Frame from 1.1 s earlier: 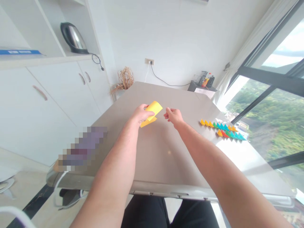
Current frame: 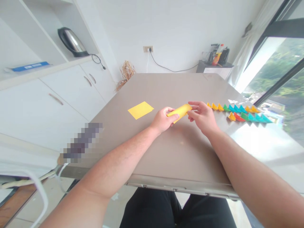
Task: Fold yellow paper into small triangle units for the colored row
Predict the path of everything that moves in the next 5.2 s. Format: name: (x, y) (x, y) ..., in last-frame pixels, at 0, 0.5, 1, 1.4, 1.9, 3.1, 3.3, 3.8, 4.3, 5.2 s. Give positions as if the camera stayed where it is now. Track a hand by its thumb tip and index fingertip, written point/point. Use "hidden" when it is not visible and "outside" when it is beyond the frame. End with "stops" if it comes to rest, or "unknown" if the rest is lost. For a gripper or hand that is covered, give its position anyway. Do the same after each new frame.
yellow paper sheet: (180, 112) (179, 117) (179, 116) (178, 114) (179, 119) (179, 120) (179, 120) (179, 120) (182, 128) (181, 119)
left hand: (180, 115)/(176, 113) (178, 112)/(177, 115) (179, 108)/(180, 117) (176, 105)/(177, 108) (177, 111)/(174, 112) (176, 111)/(174, 113) (176, 111)/(174, 113) (176, 111)/(174, 113) (181, 116)/(178, 118) (175, 109)/(174, 114)
right hand: (188, 113)/(188, 104) (178, 127)/(177, 112) (181, 117)/(179, 114) (184, 113)/(183, 116) (183, 116)/(183, 121) (183, 116)/(184, 122) (183, 116)/(184, 122) (183, 116)/(184, 122) (179, 119)/(182, 124) (183, 113)/(187, 117)

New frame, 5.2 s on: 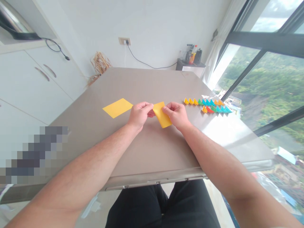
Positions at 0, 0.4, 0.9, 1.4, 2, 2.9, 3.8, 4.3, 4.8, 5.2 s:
yellow paper sheet: (161, 115) (162, 114) (160, 114) (163, 122) (163, 119) (160, 108) (159, 118) (157, 115) (158, 117) (161, 116)
left hand: (155, 105)/(154, 110) (159, 105)/(158, 110) (160, 108)/(155, 113) (163, 115)/(159, 119) (162, 113)/(158, 119) (151, 104)/(150, 107) (158, 111)/(157, 113) (155, 109)/(154, 111) (158, 111)/(157, 114) (160, 113)/(159, 114)
right hand: (163, 108)/(166, 113) (164, 107)/(167, 112) (162, 108)/(166, 112) (159, 111)/(162, 115) (163, 105)/(165, 109) (169, 102)/(171, 103) (160, 112)/(161, 115) (160, 111)/(160, 114) (160, 112)/(160, 115) (163, 112)/(164, 115)

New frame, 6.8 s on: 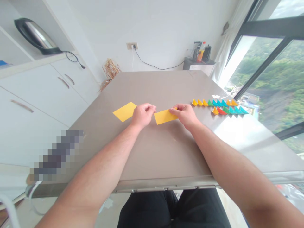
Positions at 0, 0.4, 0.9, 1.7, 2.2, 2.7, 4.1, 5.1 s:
left hand: (153, 107)/(155, 110) (133, 107)/(132, 106) (148, 103)/(148, 105) (165, 116)/(163, 122) (163, 115)/(162, 118) (157, 110)/(158, 111) (161, 115)/(161, 118) (160, 114)/(159, 117)
right hand: (170, 111)/(172, 113) (170, 111)/(172, 113) (168, 112)/(170, 115) (167, 115)/(168, 118) (167, 113)/(169, 116) (169, 109)/(171, 112) (167, 112)/(165, 115) (167, 110)/(163, 112)

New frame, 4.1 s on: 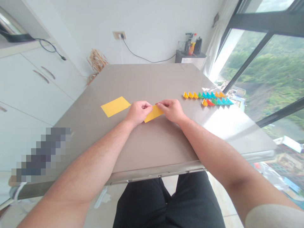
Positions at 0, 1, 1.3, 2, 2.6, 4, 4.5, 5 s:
right hand: (158, 105)/(157, 108) (157, 102)/(154, 105) (158, 104)/(156, 108) (154, 110)/(157, 110) (155, 111)/(157, 111) stops

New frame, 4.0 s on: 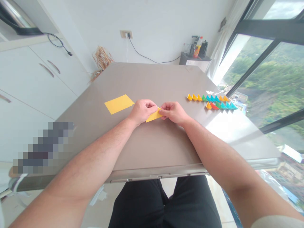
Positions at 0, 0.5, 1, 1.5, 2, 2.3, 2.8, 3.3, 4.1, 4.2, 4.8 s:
right hand: (159, 112)/(160, 113) (159, 113)/(160, 113) (159, 113)/(160, 113) (160, 111)/(161, 115) (157, 110)/(162, 115) (160, 109)/(162, 113) (161, 101)/(160, 110) (162, 105)/(163, 110) (161, 109)/(162, 114) (161, 109)/(163, 113) (164, 105)/(163, 110)

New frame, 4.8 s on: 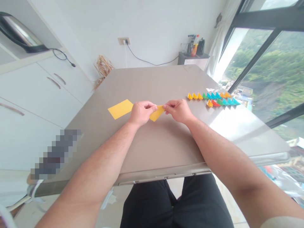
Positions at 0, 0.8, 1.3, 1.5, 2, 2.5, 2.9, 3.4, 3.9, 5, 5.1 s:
yellow paper sheet: (157, 113) (161, 118) (160, 110) (154, 105) stops
left hand: (157, 107)/(157, 109) (161, 111)/(159, 116) (158, 112)/(156, 112) (153, 107)/(150, 106) (156, 108)/(155, 106) (160, 109)/(159, 110) (162, 110)/(162, 110) (162, 109)/(160, 112) (162, 111)/(160, 112) (159, 111)/(156, 114) (158, 111)/(155, 114)
right hand: (164, 106)/(164, 111) (163, 107)/(165, 111) (162, 109)/(162, 105) (162, 114)/(159, 105) (162, 111)/(162, 109) (161, 108)/(163, 108) (162, 106)/(163, 100) (162, 107)/(164, 96) (163, 107)/(163, 97) (163, 105)/(164, 96) (164, 104)/(165, 96)

